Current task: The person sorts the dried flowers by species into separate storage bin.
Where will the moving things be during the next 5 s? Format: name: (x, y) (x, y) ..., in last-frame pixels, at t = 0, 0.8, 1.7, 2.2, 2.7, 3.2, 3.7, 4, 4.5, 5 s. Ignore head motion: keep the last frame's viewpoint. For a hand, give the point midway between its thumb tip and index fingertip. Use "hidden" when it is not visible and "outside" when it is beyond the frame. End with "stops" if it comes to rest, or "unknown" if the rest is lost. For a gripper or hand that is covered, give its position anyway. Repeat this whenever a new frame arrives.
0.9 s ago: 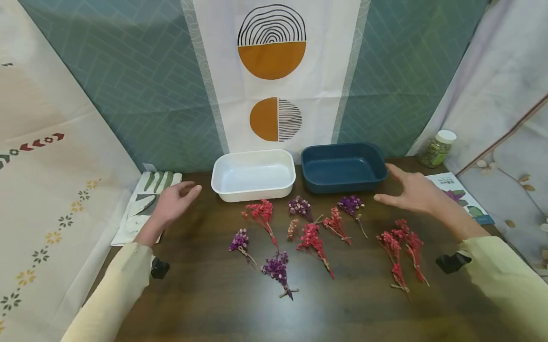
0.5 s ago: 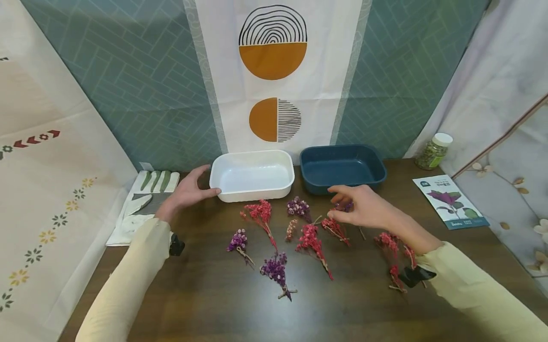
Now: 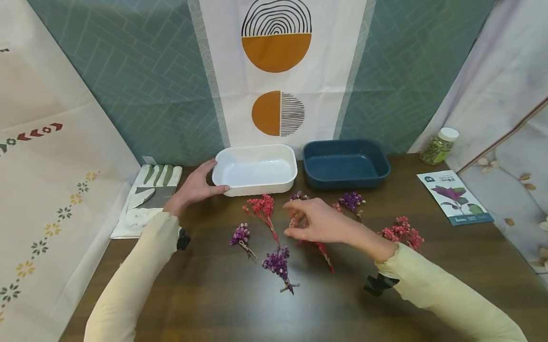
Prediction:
small purple dried flower sprig: (241, 237) (241, 237) (237, 236) (235, 238) (235, 237) (237, 226) (243, 207) (245, 194) (243, 177) (243, 166)
right hand: (282, 222) (245, 240) (239, 240) (240, 240) (239, 238) (243, 228) (247, 208) (249, 196) (246, 178) (246, 167)

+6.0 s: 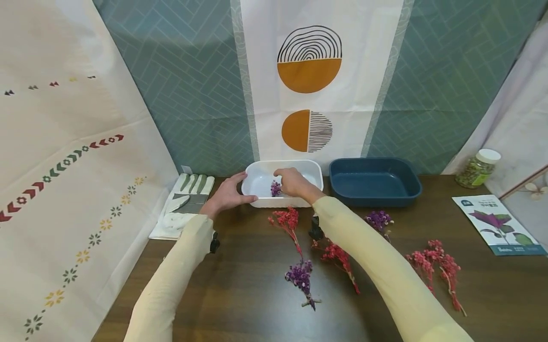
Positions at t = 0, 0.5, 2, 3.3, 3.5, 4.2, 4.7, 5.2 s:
large purple dried flower sprig: (301, 278) (301, 278) (301, 278) (298, 278) (298, 272) (300, 232) (301, 195) (298, 179)
right hand: (276, 180) (283, 184) (305, 285) (306, 290) (305, 282) (307, 241) (306, 208) (302, 188)

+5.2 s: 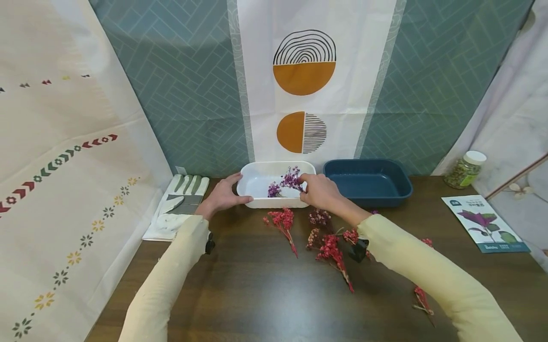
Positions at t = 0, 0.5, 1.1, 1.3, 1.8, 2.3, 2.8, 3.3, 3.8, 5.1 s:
purple and cream dried flower sprig: (320, 218) (320, 218) (320, 218) (320, 218) (320, 218) (320, 218) (320, 218) (319, 218) (318, 217) (301, 198)
right hand: (297, 189) (294, 181) (294, 188) (293, 188) (295, 180) (317, 188) (325, 215) (323, 222) (322, 219) (305, 200)

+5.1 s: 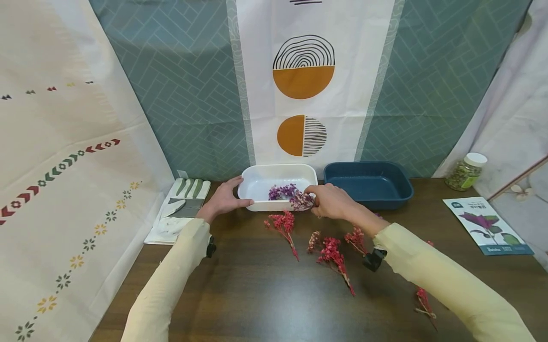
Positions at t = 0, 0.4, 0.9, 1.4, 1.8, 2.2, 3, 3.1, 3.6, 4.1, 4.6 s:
purple and cream dried flower sprig: (301, 200) (287, 188) (273, 179) (263, 176) (257, 181) (260, 189) stops
right hand: (306, 202) (290, 188) (277, 179) (266, 179) (262, 185) (263, 180) (320, 181) (330, 185) (370, 208) (377, 228) (375, 228)

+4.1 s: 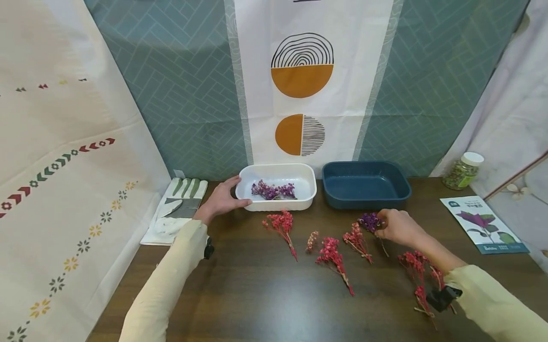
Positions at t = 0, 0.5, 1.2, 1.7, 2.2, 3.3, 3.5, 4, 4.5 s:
dark purple dried flower sprig: (370, 222) (370, 223) (371, 224) (372, 221) (370, 216) (349, 201) (342, 197) (323, 184) (311, 174)
right hand: (375, 227) (374, 228) (375, 227) (376, 225) (373, 220) (352, 203) (345, 199) (326, 186) (313, 176)

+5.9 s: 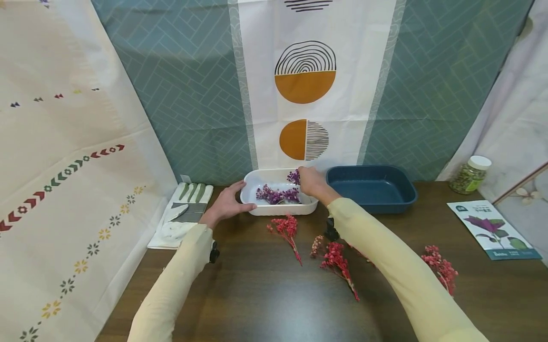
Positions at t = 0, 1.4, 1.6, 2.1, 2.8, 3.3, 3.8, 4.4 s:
right hand: (299, 179) (344, 177) (354, 179) (376, 184) (402, 192) (418, 191) (418, 193) (404, 190)

